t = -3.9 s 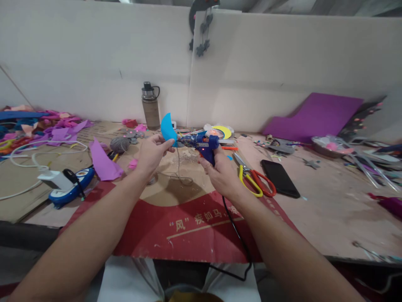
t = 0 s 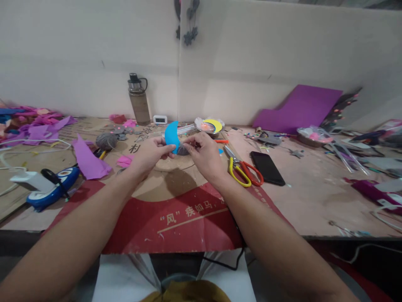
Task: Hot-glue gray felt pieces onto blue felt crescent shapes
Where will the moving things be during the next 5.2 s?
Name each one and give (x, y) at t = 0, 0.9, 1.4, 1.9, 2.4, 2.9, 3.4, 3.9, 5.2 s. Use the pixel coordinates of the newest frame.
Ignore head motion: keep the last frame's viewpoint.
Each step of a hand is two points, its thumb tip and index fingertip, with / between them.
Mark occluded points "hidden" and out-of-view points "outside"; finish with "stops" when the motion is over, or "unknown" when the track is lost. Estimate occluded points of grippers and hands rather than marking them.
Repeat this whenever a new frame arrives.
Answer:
blue and gray felt crescent with string: (171, 138) (177, 141) (180, 141) (183, 140) (184, 139) (186, 140) (185, 147) (174, 144) (172, 135)
left hand: (177, 146)/(174, 147) (181, 151)/(179, 151) (185, 153)/(182, 152) (185, 156)/(182, 152) (185, 156)/(182, 151) (186, 159)/(183, 151) (186, 161)/(184, 155) (176, 146)/(178, 151) (181, 144)/(177, 147)
right hand: (186, 144)/(185, 145) (186, 145)/(188, 148) (188, 144)/(190, 147) (189, 143)/(191, 148) (190, 145)/(193, 150) (189, 151)/(194, 154) (188, 158)/(193, 161) (190, 146)/(194, 149) (192, 145)/(193, 146)

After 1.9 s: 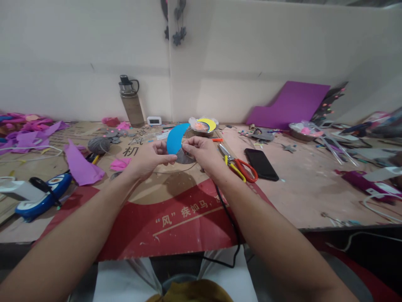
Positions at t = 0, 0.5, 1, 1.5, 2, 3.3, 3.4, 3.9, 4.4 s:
blue and gray felt crescent with string: (175, 141) (176, 140) (178, 141) (178, 148) (167, 146) (164, 136) (164, 136) (163, 136) (152, 130)
left hand: (178, 157)/(176, 153) (178, 157)/(175, 153) (179, 160)/(176, 152) (179, 162)/(178, 156) (169, 147)/(172, 152) (174, 145)/(170, 148) (173, 145)/(169, 148) (173, 144)/(166, 148) (160, 136)/(154, 141)
right hand: (182, 144)/(184, 149) (182, 146)/(186, 151) (182, 152)/(187, 154) (180, 159)/(186, 162) (183, 147)/(187, 150) (185, 146)/(186, 147) (185, 144)/(186, 143) (195, 136)/(197, 142) (183, 143)/(190, 147)

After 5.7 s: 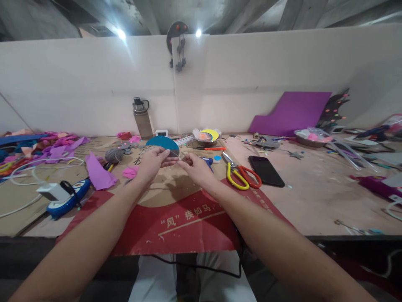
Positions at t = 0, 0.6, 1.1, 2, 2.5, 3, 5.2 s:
blue and gray felt crescent with string: (165, 143) (172, 148) (162, 142) (147, 140) (151, 142) (157, 144) (156, 142)
blue hot glue gun: (207, 161) (207, 161) (207, 161) (198, 163) (195, 144) hidden hidden
left hand: (171, 150)/(168, 153) (177, 151)/(177, 158) (169, 147)/(168, 151) (152, 142)/(150, 145) (157, 146)/(156, 149) (164, 148)/(163, 152) (163, 147)/(162, 150)
right hand: (178, 162)/(181, 163) (184, 155)/(187, 162) (181, 158)/(180, 164) (200, 168)/(206, 168) (196, 156)/(197, 150) unknown

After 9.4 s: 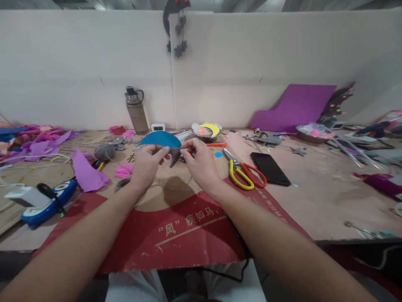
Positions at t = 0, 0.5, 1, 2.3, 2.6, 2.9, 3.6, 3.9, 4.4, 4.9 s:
blue and gray felt crescent with string: (164, 140) (166, 142) (168, 141) (169, 139) (169, 140) (171, 141) (174, 142) (172, 142) stops
left hand: (169, 147)/(169, 153) (171, 149)/(170, 151) (172, 148)/(171, 152) (172, 147)/(167, 153) (173, 148)/(168, 154) (175, 149)/(169, 154) (179, 155)/(176, 150) (178, 152)/(171, 155) (174, 152)/(170, 156) (172, 156)/(171, 157)
right hand: (182, 150)/(182, 150) (186, 145)/(188, 149) (188, 144)/(189, 150) (187, 151)/(193, 152) (186, 149)/(193, 152) (186, 151)/(190, 153) (183, 151)/(186, 154) (186, 153)/(190, 151) (185, 148)/(185, 151) (182, 152)/(189, 159)

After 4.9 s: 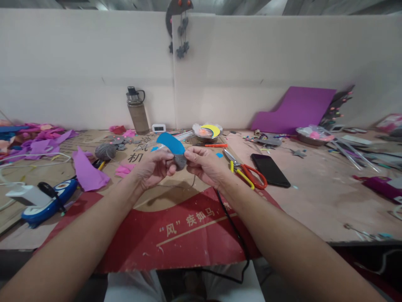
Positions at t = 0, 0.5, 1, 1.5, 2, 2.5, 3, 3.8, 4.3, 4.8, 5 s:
blue and gray felt crescent with string: (173, 144) (172, 141) (170, 140) (177, 140) (168, 147) (175, 144) (172, 144) (158, 130) (154, 130) (171, 139) (171, 140)
blue hot glue gun: (192, 161) (192, 161) (192, 161) (192, 161) (192, 161) (192, 161) (192, 161) (192, 161) (195, 151) (200, 138) (203, 136)
left hand: (174, 156)/(173, 157) (179, 152)/(174, 154) (177, 151)/(172, 155) (182, 156)/(177, 154) (181, 155)/(174, 154) (180, 153)/(181, 151) (180, 151)/(178, 149) (165, 141)/(163, 137) (161, 141)/(163, 136) (174, 152)/(180, 147) (171, 147)/(176, 146)
right hand: (184, 152)/(191, 159) (187, 149)/(192, 155) (183, 151)/(188, 157) (189, 149)/(188, 152) (183, 155)/(179, 155) (185, 154)/(183, 155) (184, 156)/(181, 154) (192, 153)/(195, 163) unknown

